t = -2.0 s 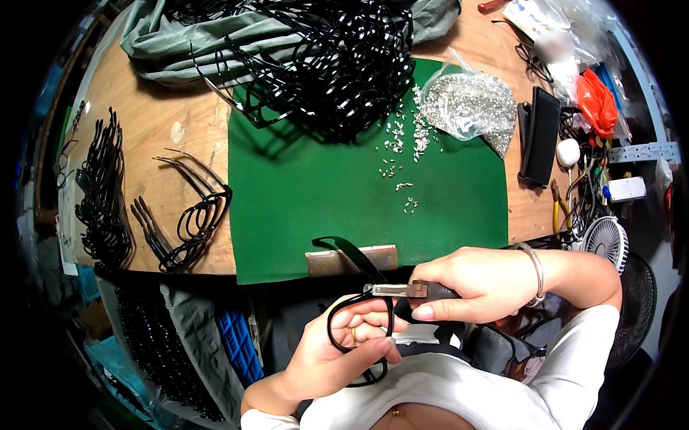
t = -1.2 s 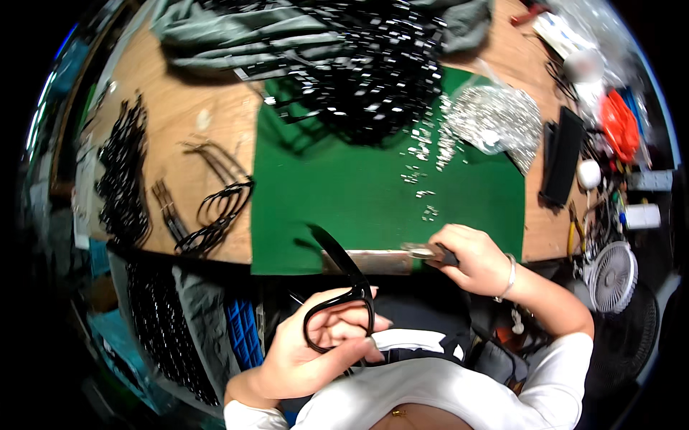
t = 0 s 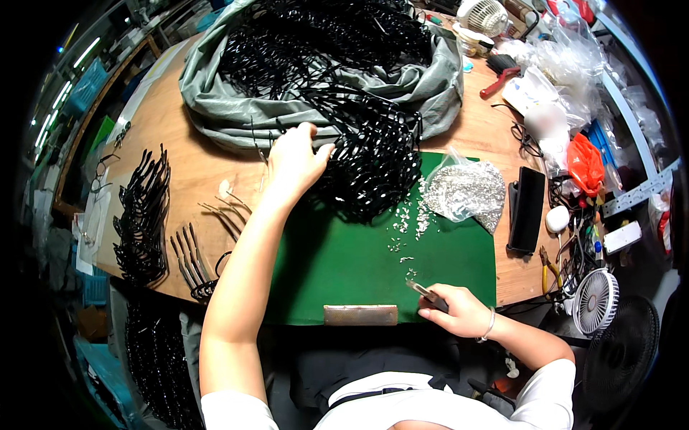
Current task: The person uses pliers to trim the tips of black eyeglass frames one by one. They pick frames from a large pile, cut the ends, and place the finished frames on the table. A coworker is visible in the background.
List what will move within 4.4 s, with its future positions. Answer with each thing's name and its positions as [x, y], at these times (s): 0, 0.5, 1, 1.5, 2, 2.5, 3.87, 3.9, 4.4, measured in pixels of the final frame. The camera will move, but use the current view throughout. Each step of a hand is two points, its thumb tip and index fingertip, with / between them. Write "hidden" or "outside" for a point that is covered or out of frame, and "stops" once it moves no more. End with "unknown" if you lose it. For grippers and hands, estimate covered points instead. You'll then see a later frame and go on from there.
dark-handled pliers: [432, 298] [405, 300] [429, 270] [413, 281] [436, 292] [418, 283] [409, 310] [412, 306] [405, 284]
black eyeglass frame: hidden [318, 123] [289, 154] [349, 275] [362, 262] [373, 256] [324, 302] [308, 314] [368, 325]
left hand: [332, 145]/[321, 139] [317, 103]/[312, 116] [236, 257]/[228, 189] [385, 338]/[325, 274] [404, 318]/[357, 274] [404, 325]/[353, 264] [364, 371]/[298, 304] [360, 373]/[294, 308] [381, 349]/[376, 330]
right hand: [423, 315]/[424, 305] [417, 306]/[411, 283] [431, 282]/[433, 273] [418, 291]/[421, 281] [406, 307]/[414, 301] [404, 315]/[395, 305] [412, 323]/[412, 285] [415, 318]/[415, 283] [417, 293]/[415, 281]

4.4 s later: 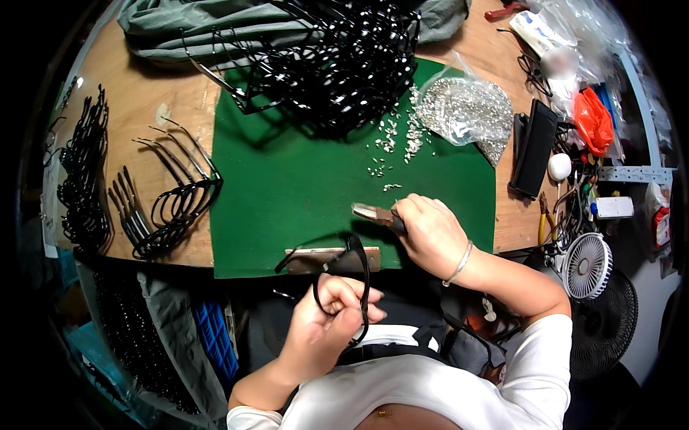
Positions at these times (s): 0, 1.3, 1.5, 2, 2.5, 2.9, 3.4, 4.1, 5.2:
dark-handled pliers: [389, 219] [416, 295] [412, 292] [404, 256] [411, 202] [399, 199] [385, 201] [399, 256] [427, 234]
black eyeglass frame: [344, 282] [353, 322] [354, 321] [364, 317] [251, 237] [196, 202] [166, 222] hidden hidden
small stack of nested black eyeglass frames: [174, 209] [174, 209] [174, 209] [174, 209] [174, 209] [174, 209] [165, 217] [149, 166] hidden
left hand: [363, 314]/[356, 288] [368, 342]/[377, 301] [368, 340]/[374, 299] [377, 340]/[385, 296] [298, 254]/[291, 214] [223, 191]/[210, 161] [195, 215]/[158, 193] [145, 176]/[142, 172] [97, 221]/[98, 207]
right hand: [404, 231]/[403, 216] [409, 323]/[407, 306] [404, 318]/[410, 295] [395, 289]/[401, 271] [385, 232]/[391, 209] [384, 227]/[386, 214] [379, 230]/[384, 217] [372, 258]/[370, 247] [416, 252]/[402, 230]

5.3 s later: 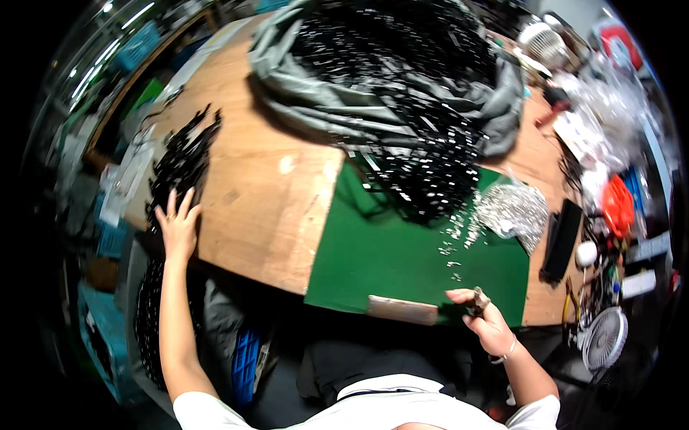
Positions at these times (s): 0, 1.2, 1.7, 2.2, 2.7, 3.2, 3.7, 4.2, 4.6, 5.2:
dark-handled pliers: [476, 304] [464, 304] [458, 280] [484, 303] [474, 285] [478, 293] [463, 339] [456, 330] [477, 290] [470, 282]
black eyeglass frame: hidden [370, 250] [394, 267] [426, 261] [433, 255] [438, 256] [433, 262] [431, 261] [406, 286] [415, 310]
left hand: [191, 220]/[197, 207] [399, 316]/[365, 259] [415, 325]/[371, 267] [451, 321]/[421, 268] [447, 317]/[421, 262] [451, 329]/[422, 263] [439, 337]/[415, 263] [437, 331]/[414, 262] [418, 342]/[398, 287] [422, 334]/[426, 331]
right hand: [467, 314]/[458, 299] [475, 311]/[473, 281] [465, 288]/[467, 278] [456, 312]/[461, 306] [454, 306]/[453, 307] [457, 315]/[453, 314] [456, 354]/[450, 349] [451, 342]/[453, 331] [474, 300]/[476, 290] [467, 294]/[472, 285]

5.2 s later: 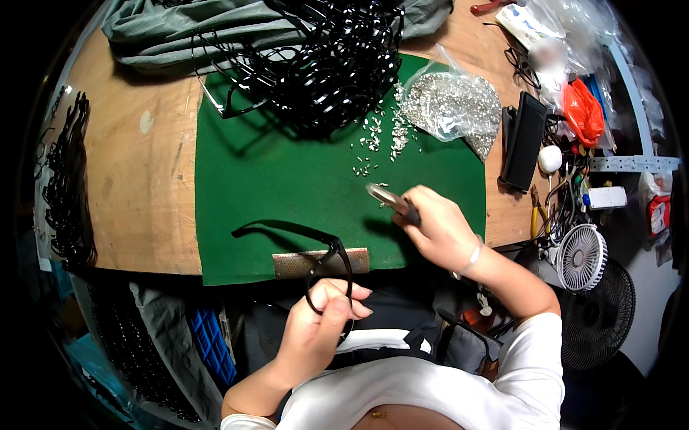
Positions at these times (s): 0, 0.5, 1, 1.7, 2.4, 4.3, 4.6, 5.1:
dark-handled pliers: [403, 206] [404, 226] [390, 233] [387, 255] [391, 304] [393, 256] [427, 216] [386, 200]
black eyeglass frame: [328, 269] [356, 278] [349, 314] [339, 315] [328, 329] [150, 224] stops
black eyeglass frame: hidden hidden hidden hidden hidden [280, 22] [157, 0] [293, 240]
left hand: [347, 302]/[353, 293] [377, 302]/[358, 258] [372, 344]/[363, 280] [364, 342]/[354, 283] [344, 357]/[350, 312] outside/[281, 10] unknown
right hand: [402, 223]/[406, 210] [369, 248]/[371, 247] [375, 273]/[373, 276] [357, 282]/[361, 278] [382, 331]/[392, 307] [392, 264]/[394, 248] [422, 233]/[422, 218] [395, 211]/[400, 197]

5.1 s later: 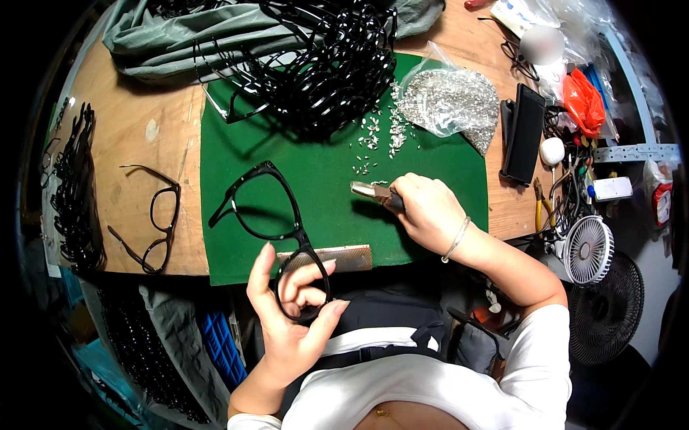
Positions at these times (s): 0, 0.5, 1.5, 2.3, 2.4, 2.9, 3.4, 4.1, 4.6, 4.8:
dark-handled pliers: [388, 198] [409, 242] [397, 249] [387, 287] [386, 288] [386, 248] [380, 208] [390, 217] [388, 210] [395, 225]
black eyeglass frame: [296, 239] [304, 206] [316, 193] [311, 197] [312, 199] [307, 246] [334, 285] [345, 277] [355, 282] [354, 300]
left hand: [343, 309]/[267, 245] [367, 274]/[290, 227] [371, 295]/[293, 213] [356, 302]/[284, 209] [356, 301]/[284, 209] [345, 327]/[294, 250] [353, 324]/[343, 292] [362, 301]/[345, 256] [373, 309]/[354, 258] [372, 331]/[355, 270]
right hand: [397, 209]/[402, 195] [367, 263]/[372, 252] [364, 282]/[366, 275] [376, 307]/[400, 285] [375, 313]/[398, 289] [391, 258]/[393, 214] [392, 217]/[387, 202] [390, 228]/[388, 214] [363, 249]/[366, 252] [376, 264]/[370, 259]

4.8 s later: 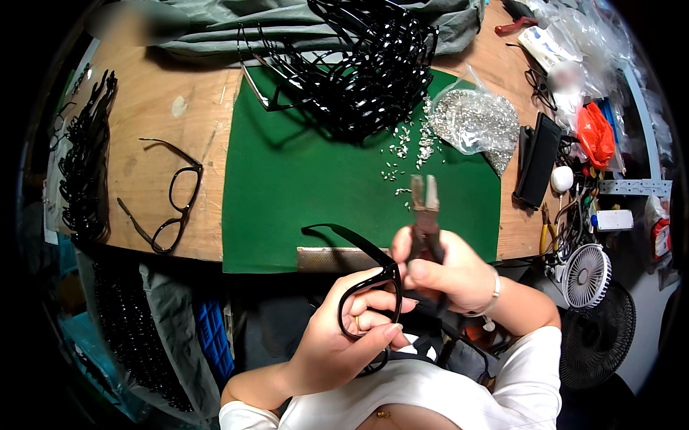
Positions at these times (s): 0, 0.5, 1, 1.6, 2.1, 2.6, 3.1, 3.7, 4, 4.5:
dark-handled pliers: [426, 229] [416, 292] [423, 252] [416, 237] [433, 252] [420, 226] [413, 215] [414, 227] [426, 272] [399, 291]
black eyeglass frame: [374, 299] [361, 311] [360, 302] [180, 189] [183, 199] stops
black eyeglass frame: hidden hidden hidden hidden [309, 60] [290, 182] [328, 204] [345, 192] [343, 196] [356, 199]
left hand: [390, 330]/[380, 269] [372, 338]/[378, 295] [375, 333]/[378, 288] [187, 187]/[176, 167] [315, 42]/[315, 54] [327, 288]/[261, 204] [372, 292]/[306, 212] [388, 283]/[323, 205] [376, 303]/[320, 205] [380, 297]/[328, 201]
right hand: [407, 264]/[397, 259] [408, 315]/[417, 302] [415, 275]/[415, 257] [407, 254]/[412, 242] [429, 262]/[430, 250] [428, 240]/[426, 216] [413, 230]/[417, 217] [392, 264]/[388, 268] [414, 304]/[408, 288] [390, 309]/[402, 288]

